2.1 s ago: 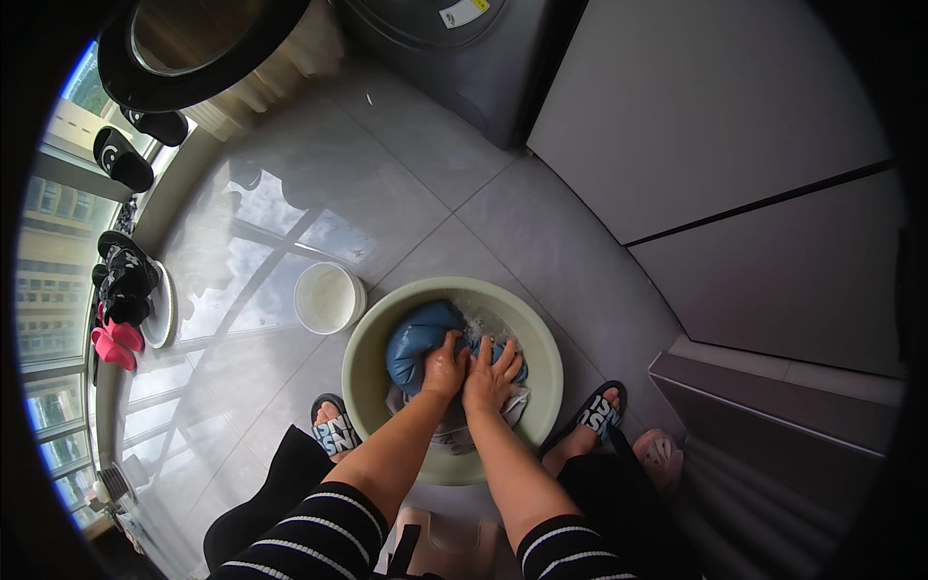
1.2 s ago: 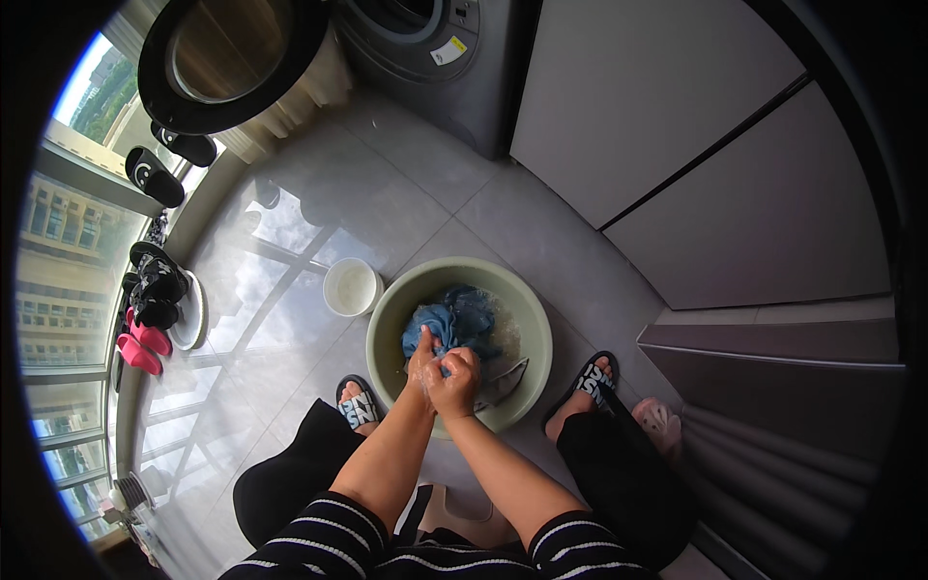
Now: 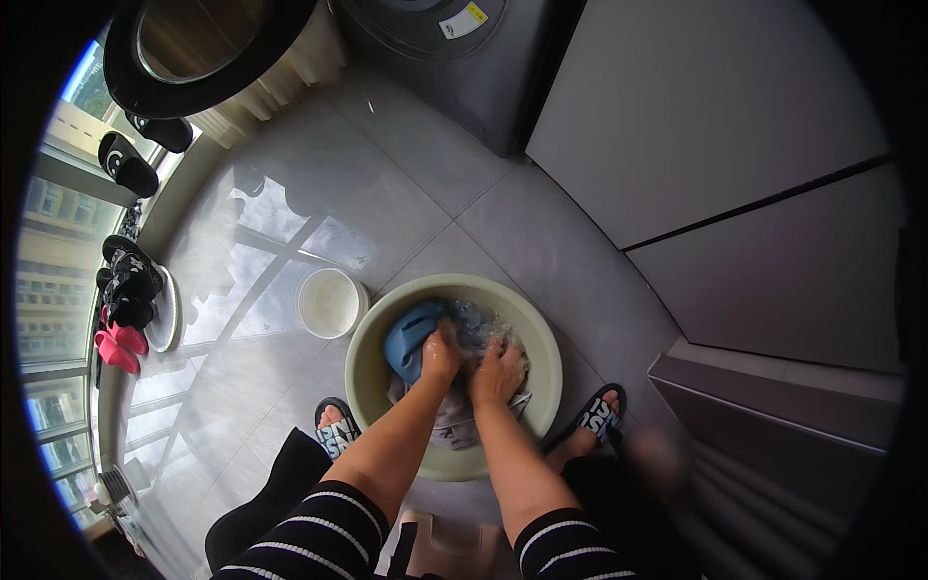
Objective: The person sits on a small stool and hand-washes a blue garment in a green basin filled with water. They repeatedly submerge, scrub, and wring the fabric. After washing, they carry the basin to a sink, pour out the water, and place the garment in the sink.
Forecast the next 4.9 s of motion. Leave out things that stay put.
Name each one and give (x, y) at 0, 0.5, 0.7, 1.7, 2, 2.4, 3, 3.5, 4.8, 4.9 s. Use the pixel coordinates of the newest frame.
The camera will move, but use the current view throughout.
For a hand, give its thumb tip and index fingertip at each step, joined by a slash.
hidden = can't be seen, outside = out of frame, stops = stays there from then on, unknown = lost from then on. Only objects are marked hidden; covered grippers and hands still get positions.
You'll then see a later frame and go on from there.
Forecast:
blue garment: (432, 332) (438, 349) (441, 349) (440, 350) (453, 334) (449, 330) (437, 347) (435, 344) (442, 330) (438, 330)
left hand: (454, 331)/(452, 324) (422, 354)/(441, 352) (428, 351)/(444, 357) (430, 350)/(437, 351) (458, 358)/(447, 337) (432, 352)/(438, 353) (396, 342)/(438, 345) (417, 350)/(431, 367) (465, 348)/(445, 336) (465, 340)/(448, 329)
right hand: (476, 355)/(497, 339) (409, 394)/(432, 401) (440, 381)/(451, 390) (473, 337)/(485, 351) (471, 373)/(484, 343) (484, 343)/(499, 321) (437, 383)/(451, 376) (412, 405)/(428, 404) (473, 357)/(484, 338) (476, 348)/(485, 337)

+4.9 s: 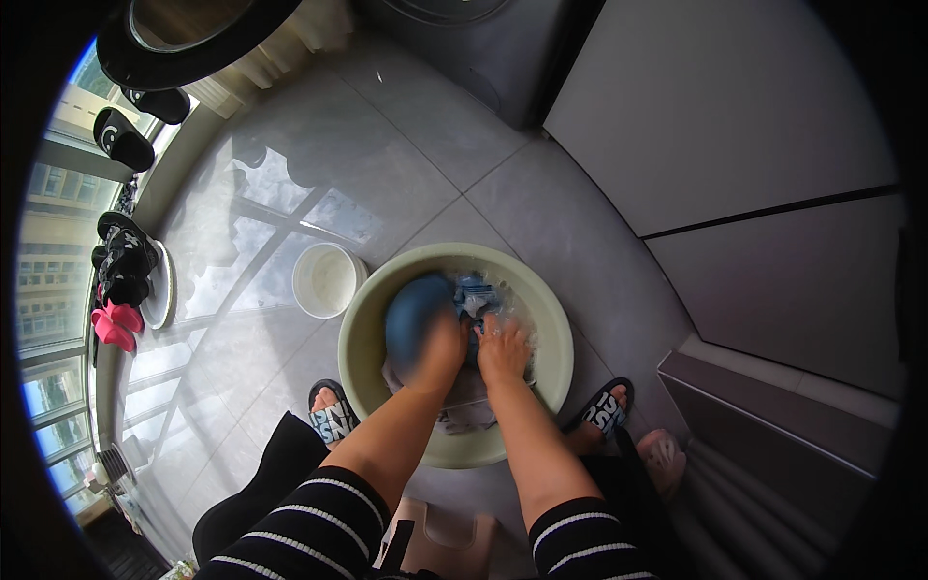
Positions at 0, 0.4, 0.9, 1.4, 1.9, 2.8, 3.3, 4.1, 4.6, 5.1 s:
left hand: (470, 323)/(452, 311) (435, 309)/(445, 310) (421, 348)/(431, 343) (447, 345)/(460, 348) (429, 347)/(443, 347) (464, 329)/(450, 310) (429, 297)/(445, 292) (435, 326)/(445, 340) (432, 340)/(445, 342) (444, 330)/(457, 339)
right hand: (481, 333)/(491, 321) (419, 367)/(435, 378) (435, 358)/(446, 370) (471, 350)/(475, 355) (410, 384)/(419, 397) (479, 359)/(497, 333) (447, 372)/(465, 357) (428, 370)/(445, 374) (429, 365)/(443, 374) (457, 342)/(471, 353)

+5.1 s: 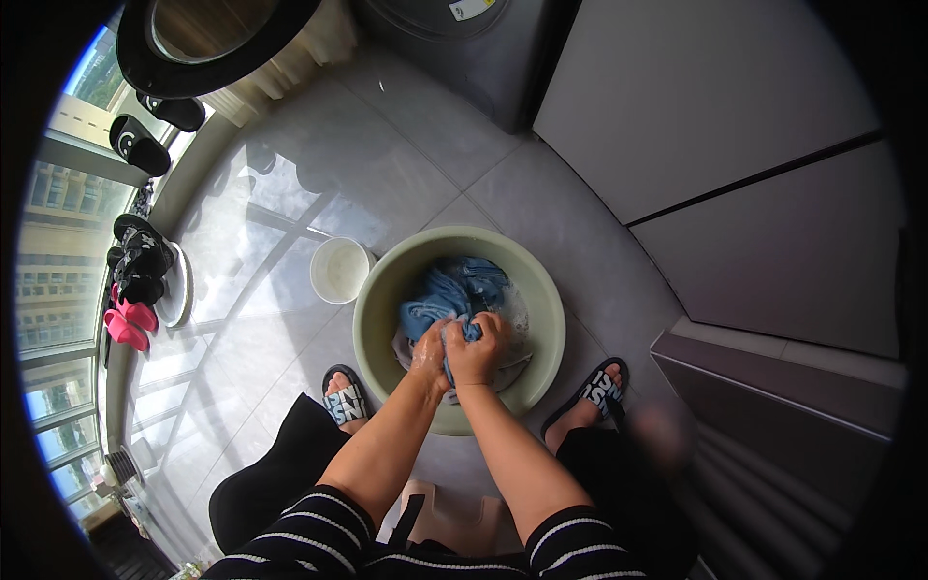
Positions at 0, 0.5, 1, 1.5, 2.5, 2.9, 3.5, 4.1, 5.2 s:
blue garment: (451, 299) (466, 325) (468, 342) (472, 338) (456, 346) (476, 351) (463, 339) (484, 334) (467, 328)
left hand: (446, 313)/(458, 321) (419, 302)/(435, 294) (437, 376)/(452, 302) (399, 324)/(384, 297) (412, 346)/(438, 349) (463, 386)/(479, 374) (402, 329)/(384, 298) (434, 341)/(435, 354) (373, 323)/(384, 305)
right hand: (457, 321)/(470, 330) (514, 328)/(518, 334) (488, 349)/(484, 338) (593, 320)/(585, 316) (464, 378)/(477, 383) (506, 323)/(518, 316) (541, 317)/(525, 309) (566, 321)/(536, 313) (562, 332)/(571, 301)

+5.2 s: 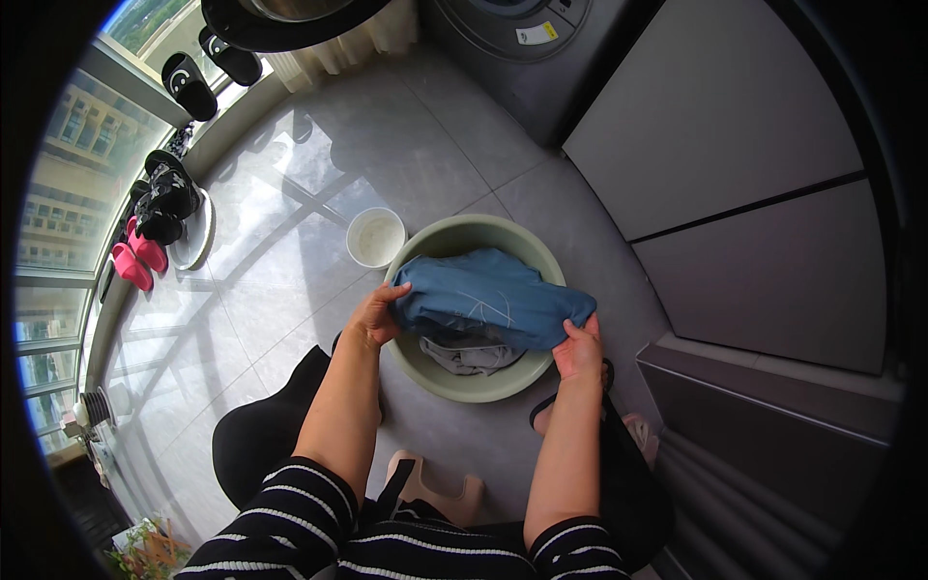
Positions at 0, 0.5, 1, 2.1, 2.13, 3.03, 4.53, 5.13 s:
left hand: (409, 283)/(417, 271) (421, 295)/(411, 267) (416, 286)/(406, 276) (449, 283)/(449, 273) (446, 283)/(447, 274) (436, 303)/(427, 284) (447, 292)/(454, 306) (456, 302)/(466, 315)
right hand: (568, 318)/(578, 295) (545, 306)/(572, 291) (415, 239)/(418, 236) (504, 313)/(519, 310) (504, 313)/(519, 310) (503, 327)/(514, 313) (437, 323)/(444, 332) (443, 323)/(450, 327)

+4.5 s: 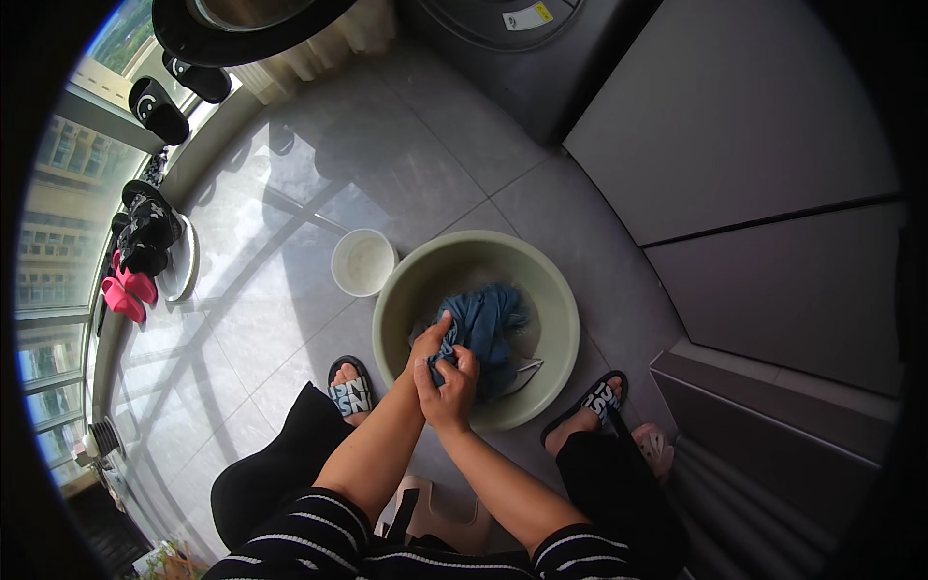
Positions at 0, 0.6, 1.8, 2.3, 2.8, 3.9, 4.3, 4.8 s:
blue garment: (477, 333) (480, 327) (480, 327) (485, 334) (487, 328) (480, 337) (488, 330) (481, 314)
left hand: (446, 316)/(454, 331) (456, 325)/(469, 337) (468, 341)/(483, 342) (448, 298)/(460, 312) (475, 351)/(459, 317) (455, 337)/(468, 339) (458, 338)/(472, 341) (469, 289)/(444, 276)
right hand: (437, 354)/(445, 362) (443, 354)/(451, 357) (488, 322)/(490, 331) (550, 293)/(550, 306) (510, 359)/(528, 332) (442, 358)/(452, 360) (451, 343)/(458, 350) (479, 291)/(493, 281)

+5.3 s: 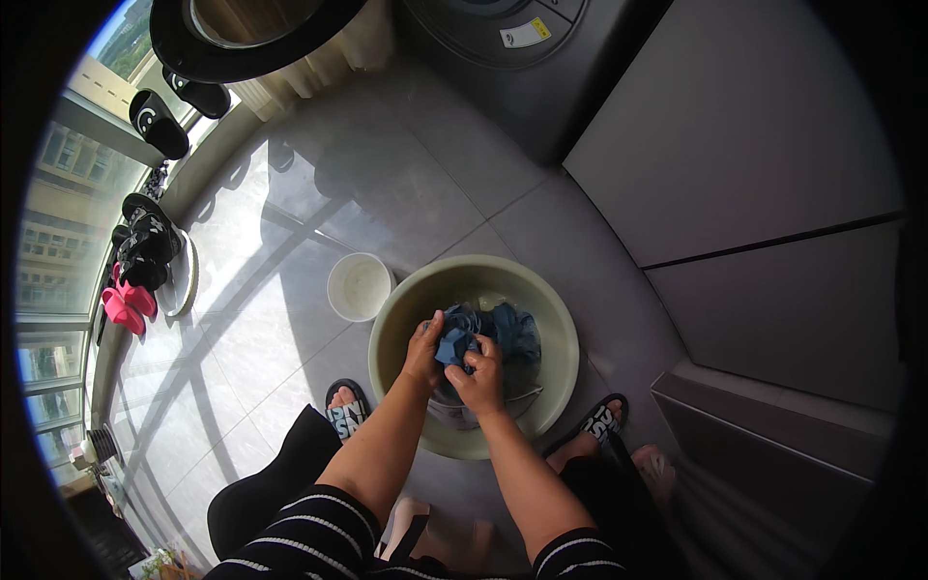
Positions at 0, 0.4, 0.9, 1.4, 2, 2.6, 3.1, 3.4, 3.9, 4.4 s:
blue garment: (478, 335) (470, 368) (477, 361) (477, 359) (477, 359) (471, 360) (474, 342) (471, 340) (468, 361) (477, 362)
left hand: (436, 314)/(447, 317) (441, 345)/(465, 355) (455, 360)/(471, 370) (456, 363)/(470, 372) (459, 365)/(474, 372) (443, 357)/(457, 360) (453, 327)/(447, 300) (462, 308)/(452, 295) (452, 336)/(469, 343) (447, 346)/(470, 354)
right hand: (450, 364)/(463, 363) (441, 396)/(453, 403) (470, 370)/(476, 382) (468, 374)/(476, 382) (481, 360)/(485, 372) (454, 367)/(466, 377) (478, 334)/(487, 308) (478, 316)/(481, 300) (474, 358)/(489, 348) (439, 381)/(453, 382)

